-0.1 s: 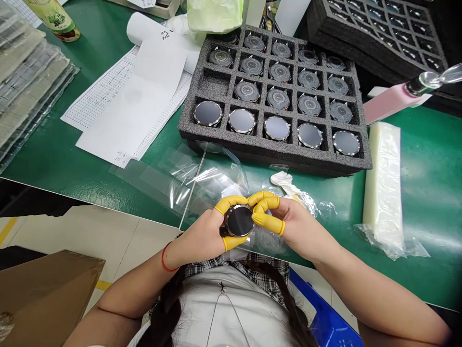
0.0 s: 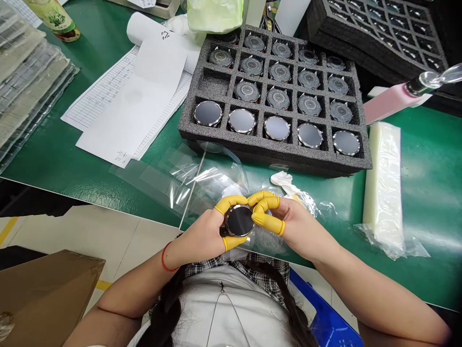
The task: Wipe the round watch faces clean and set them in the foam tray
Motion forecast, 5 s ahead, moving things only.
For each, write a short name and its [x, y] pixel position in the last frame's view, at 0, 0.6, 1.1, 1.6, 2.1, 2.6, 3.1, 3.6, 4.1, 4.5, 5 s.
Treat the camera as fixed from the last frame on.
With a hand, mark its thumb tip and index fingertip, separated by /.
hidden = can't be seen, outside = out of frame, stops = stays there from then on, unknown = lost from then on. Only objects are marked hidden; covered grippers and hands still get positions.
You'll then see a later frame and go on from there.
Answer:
round watch case: [239, 221] [239, 221] [240, 221] [238, 221] [239, 216] [241, 213] [241, 214] [212, 68] [213, 82] stops
round watch case: [247, 92] [247, 92] [247, 92] [247, 92] [247, 92] [247, 92] [247, 92] [244, 98] [240, 108] [236, 119] [235, 226]
left hand: [247, 237]/[245, 203] [248, 236]/[246, 203] [250, 236]/[248, 204] [250, 239]/[243, 202] [247, 231]/[240, 196] [248, 228]/[241, 194] [250, 231]/[246, 194] [243, 241]/[254, 225] [241, 239]/[256, 217] [236, 236]/[242, 194] [246, 247]/[250, 208]
right hand: [248, 218]/[254, 223] [252, 212]/[256, 216] [234, 229]/[241, 226] [243, 220]/[250, 234] [243, 233]/[233, 227] [246, 231]/[237, 225] [242, 225]/[242, 223] [220, 65]/[217, 58] [241, 84]/[248, 93] [246, 135]/[243, 119] [253, 228]/[231, 228]

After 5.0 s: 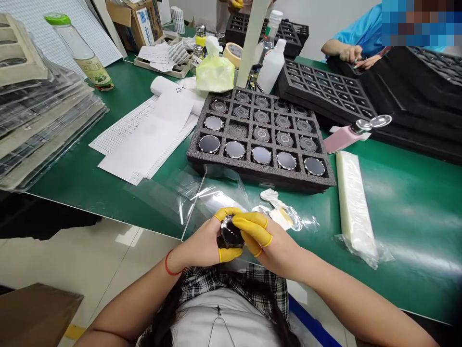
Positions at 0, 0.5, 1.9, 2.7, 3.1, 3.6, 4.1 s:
small white wiping cloth: [270, 197] [270, 197] [238, 215] [230, 234] [251, 228] [243, 220] [242, 244]
left hand: [241, 252]/[243, 218] [247, 246]/[244, 217] [244, 242]/[240, 213] [243, 243]/[241, 213] [245, 243]/[241, 214] [246, 242]/[240, 214] [242, 245]/[240, 214]
right hand: [246, 232]/[228, 228] [245, 229]/[236, 226] [247, 221]/[236, 216] [240, 244]/[227, 238] [259, 232]/[248, 234] [252, 229]/[236, 220] [253, 249]/[237, 242]

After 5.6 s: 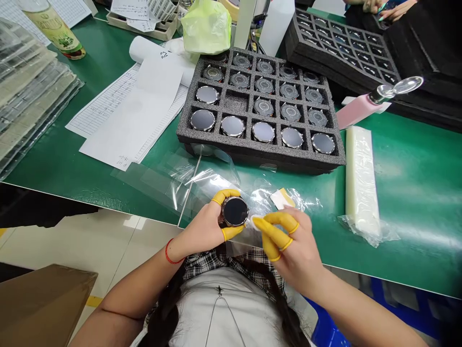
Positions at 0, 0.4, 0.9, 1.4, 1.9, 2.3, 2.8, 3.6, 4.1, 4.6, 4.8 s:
round watch case: [235, 211] [230, 211] [219, 192] [212, 192] [197, 186] [199, 188] [208, 195] [217, 199] [230, 208] [232, 211] [233, 212]
small white wiping cloth: [256, 222] [274, 194] stops
clear plastic backing sheet: [217, 187] [217, 187] [248, 223] [243, 216] [237, 216] [235, 214] [235, 215] [236, 213] [222, 187] stops
left hand: [245, 227]/[240, 197] [241, 228]/[230, 195] [236, 204]/[217, 176] [232, 206]/[209, 176] [217, 194]/[192, 169] [217, 196]/[195, 173] [227, 210]/[206, 182] [232, 211]/[218, 183] [243, 224]/[235, 194] stops
right hand: [267, 228]/[255, 220] [255, 231]/[251, 206] [274, 267]/[260, 237] [253, 241]/[241, 220] [262, 246]/[248, 224] [258, 242]/[246, 213] [245, 221]/[239, 190] [248, 215]/[242, 218] [257, 206]/[262, 212] [240, 200]/[245, 207] [241, 200]/[244, 207]

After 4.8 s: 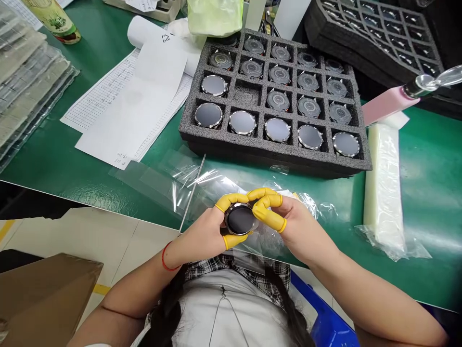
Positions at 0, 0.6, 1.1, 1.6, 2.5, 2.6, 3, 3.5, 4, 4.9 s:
left hand: [248, 234]/[246, 201] [249, 234]/[246, 201] [249, 234]/[247, 201] [249, 235]/[246, 201] [249, 235]/[246, 202] [248, 234]/[245, 202] [252, 242]/[249, 208] [244, 232]/[237, 198] [250, 235]/[241, 195] [244, 230]/[236, 198]
right hand: [251, 209]/[254, 218] [248, 211]/[256, 218] [247, 211]/[255, 218] [246, 213]/[254, 218] [249, 212]/[253, 219] [252, 208]/[252, 211] [234, 224]/[249, 229] [244, 228]/[248, 227] [250, 245]/[245, 233] [243, 237]/[245, 229]

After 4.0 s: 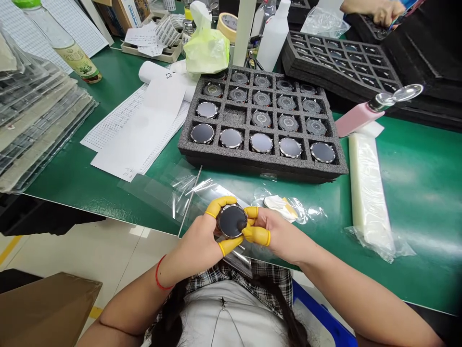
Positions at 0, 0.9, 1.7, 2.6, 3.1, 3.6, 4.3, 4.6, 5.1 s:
left hand: [241, 236]/[233, 200] [237, 232]/[230, 204] [237, 232]/[233, 204] [236, 230]/[233, 207] [234, 230]/[231, 207] [238, 221]/[223, 193] [236, 219]/[219, 191] [236, 221]/[218, 194] [238, 233]/[235, 197]
right hand: [236, 240]/[234, 233] [231, 234]/[235, 229] [233, 237]/[238, 230] [233, 236]/[235, 226] [232, 235]/[235, 228] [233, 219]/[226, 213] [232, 209]/[227, 214] [232, 209]/[230, 214] [227, 212]/[228, 219]

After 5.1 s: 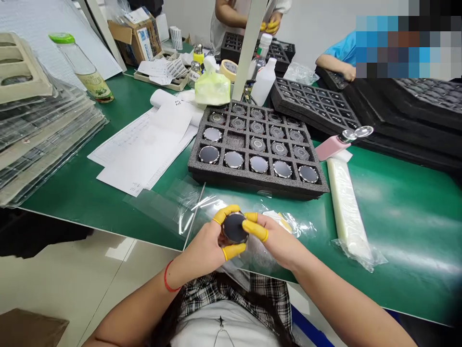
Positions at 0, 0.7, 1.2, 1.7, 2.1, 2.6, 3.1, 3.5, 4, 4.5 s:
round watch case: [235, 227] [234, 140] stops
round watch case: [258, 145] [258, 146] [258, 147] [253, 155] [235, 235] stops
small white wiping cloth: [271, 217] [271, 217] [271, 217] [271, 217] [271, 217] [271, 217] [271, 217] [267, 214] [244, 237] [234, 245]
left hand: [243, 246]/[238, 212] [228, 229]/[234, 216] [228, 230]/[234, 218] [236, 250]/[234, 214] [249, 254]/[240, 219] [251, 258]/[251, 227] [243, 252]/[239, 222] [249, 252]/[242, 223] stops
right hand: [236, 225]/[235, 232] [236, 135]/[230, 133] [254, 147]/[258, 144] [258, 164]/[257, 157] [256, 234]/[240, 237] [241, 242]/[228, 237] [280, 239]/[270, 232] [268, 220]/[258, 215] [252, 244]/[239, 239] [245, 253]/[230, 250]

